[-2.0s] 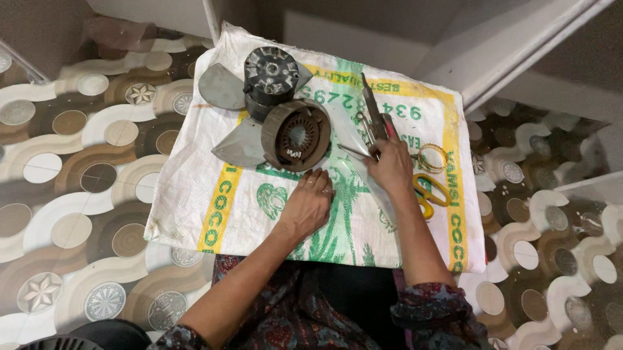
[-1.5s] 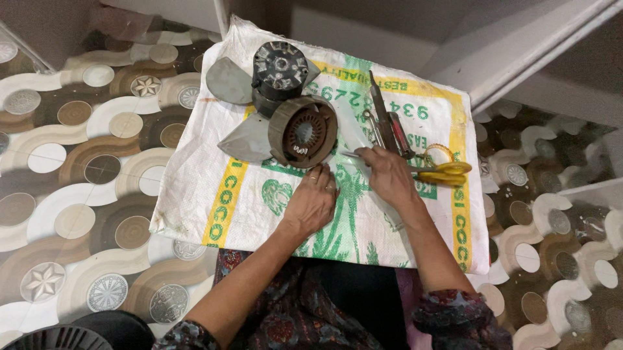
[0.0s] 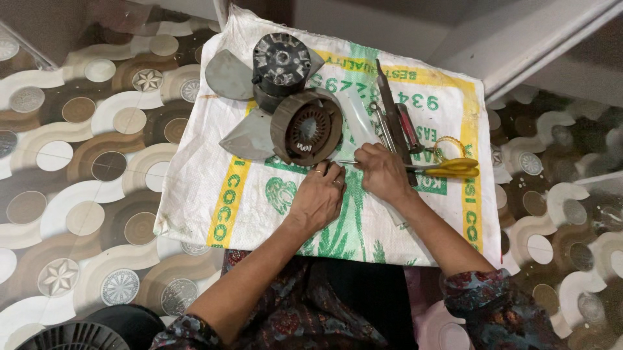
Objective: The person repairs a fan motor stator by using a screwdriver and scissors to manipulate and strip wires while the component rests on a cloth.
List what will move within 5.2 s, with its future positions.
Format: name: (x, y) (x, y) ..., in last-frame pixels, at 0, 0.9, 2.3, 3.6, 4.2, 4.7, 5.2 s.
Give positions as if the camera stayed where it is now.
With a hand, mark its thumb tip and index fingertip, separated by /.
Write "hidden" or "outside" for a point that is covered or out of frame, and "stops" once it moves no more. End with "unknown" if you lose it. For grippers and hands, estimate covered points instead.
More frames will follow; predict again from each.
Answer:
left hand: (340, 194)/(339, 172) (341, 188)/(340, 170) (336, 190)/(334, 157) (337, 187)/(328, 148) (335, 186)/(331, 150) (330, 186)/(333, 147) (335, 179)/(331, 152)
right hand: (358, 163)/(365, 167) (353, 167)/(364, 166) (356, 165)/(358, 161) (358, 168)/(357, 168) (354, 167)/(357, 165) (361, 147)/(366, 138) (348, 167)/(351, 167)

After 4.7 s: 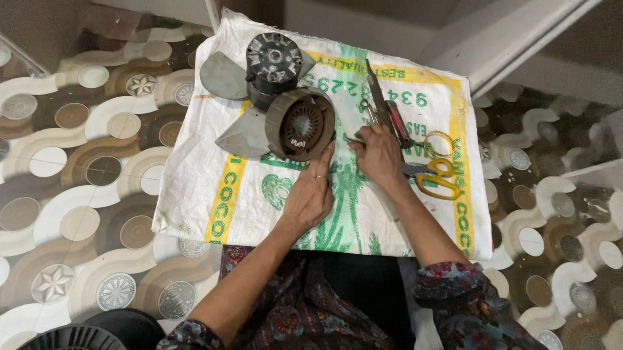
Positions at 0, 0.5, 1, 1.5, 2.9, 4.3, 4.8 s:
small translucent insulation strip: hidden (337, 163) (341, 160) (343, 161) (338, 167) (350, 157) hidden
left hand: (326, 182)/(328, 144) (331, 176)/(326, 149) (337, 159)/(335, 161) (341, 162)/(341, 165) (344, 167)/(340, 169) (348, 154)/(352, 157) (352, 173)/(342, 160)
right hand: (356, 144)/(360, 135) (343, 164)/(347, 164) (345, 162)/(343, 157) (344, 163)/(342, 159) (346, 166)/(344, 162) (356, 154)/(354, 152) (354, 169)/(352, 163)

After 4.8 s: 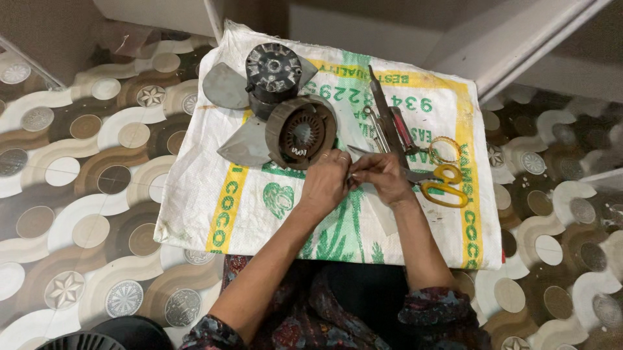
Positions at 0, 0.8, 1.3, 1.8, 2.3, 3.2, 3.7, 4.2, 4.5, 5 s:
left hand: (354, 180)/(344, 167) (349, 174)/(342, 166) (339, 177)/(340, 172) (342, 192)/(341, 170) (343, 197)/(339, 176) (337, 202)/(345, 181) (338, 202)/(342, 181) (339, 202)/(342, 187) (340, 201)/(342, 188) (344, 199)/(344, 187)
right hand: (357, 176)/(355, 170) (349, 175)/(353, 174) (372, 158)/(373, 148) (370, 150)/(371, 147) (375, 172)/(359, 166) (363, 169)/(360, 168) (355, 172)/(358, 173) (359, 170)/(361, 176) (354, 168)/(358, 174) (360, 168)/(363, 169)

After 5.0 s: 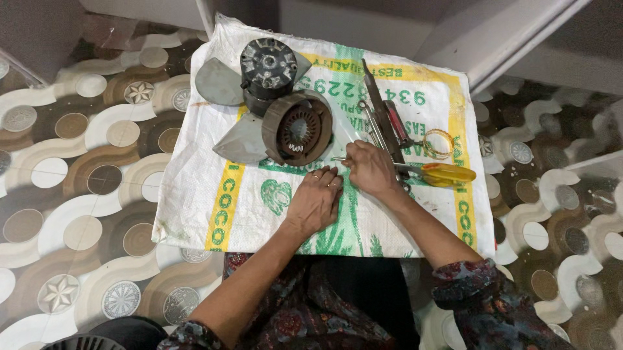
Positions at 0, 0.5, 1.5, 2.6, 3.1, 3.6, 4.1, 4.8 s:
yellow-handled scissors: (407, 168) (409, 163) (409, 162) (408, 151) stops
small translucent insulation strip: hidden hidden hidden hidden (332, 163) (337, 156) (336, 162) (341, 153)
left hand: (340, 191)/(339, 179) (339, 189)/(336, 177) (339, 187)/(333, 157) (326, 179)/(324, 144) (330, 169)/(330, 161) (334, 157)/(333, 157) (339, 161)/(336, 163) (336, 155)/(339, 149)
right hand: (355, 160)/(358, 161) (355, 161)/(358, 164) (358, 164)/(352, 161) (339, 179)/(338, 168) (341, 162)/(338, 164) (342, 158)/(340, 152) (343, 161)/(339, 156) (350, 152)/(350, 150)

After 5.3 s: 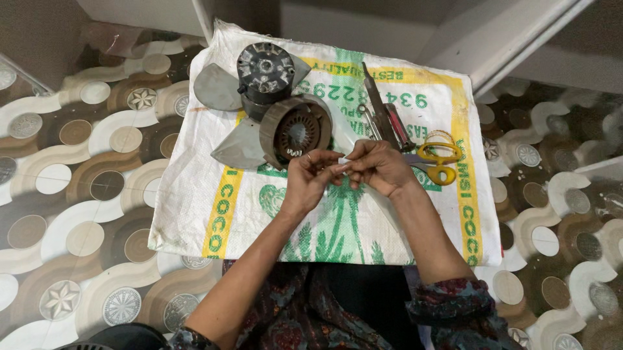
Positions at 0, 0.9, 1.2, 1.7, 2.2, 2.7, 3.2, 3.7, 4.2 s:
round brown motor stator: (296, 131) (296, 131) (296, 131) (296, 131) (296, 131) (296, 131) (296, 131) (296, 131) (308, 139)
small translucent insulation strip: (344, 161) (344, 170) (342, 168) (342, 164) (343, 165) (339, 169) (341, 148) (331, 144) (314, 158)
left hand: (340, 166)/(341, 157) (336, 171)/(336, 165) (333, 172)/(334, 168) (331, 163)/(332, 158) (333, 162)/(337, 158) (339, 167)/(340, 163) (332, 143)/(333, 141) (317, 106)/(308, 93) (329, 106)/(322, 102)
right hand: (356, 161)/(357, 160) (351, 170)/(354, 167) (350, 171)/(347, 166) (346, 165)/(344, 162) (348, 173)/(348, 172) (347, 175)/(347, 173) (338, 161)/(337, 144) (333, 147)/(334, 147) (322, 159)/(322, 154)

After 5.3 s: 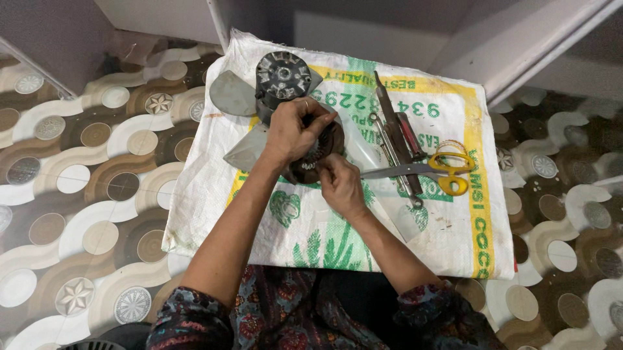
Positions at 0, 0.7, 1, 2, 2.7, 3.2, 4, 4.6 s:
round brown motor stator: (311, 147) (313, 147) (324, 141) stops
left hand: (331, 118)/(326, 116) (337, 131)/(326, 116) (342, 129)/(338, 109) (335, 129)/(332, 115) (333, 130)/(331, 114) (336, 129)/(333, 112) (333, 125)/(331, 111) (331, 124)/(330, 109)
right hand: (324, 169)/(322, 165) (325, 168)/(325, 162) (330, 162)/(335, 157) (333, 160)/(333, 158) (325, 158)/(351, 148) (328, 158)/(351, 147) (326, 170)/(335, 159) (327, 167)/(329, 160)

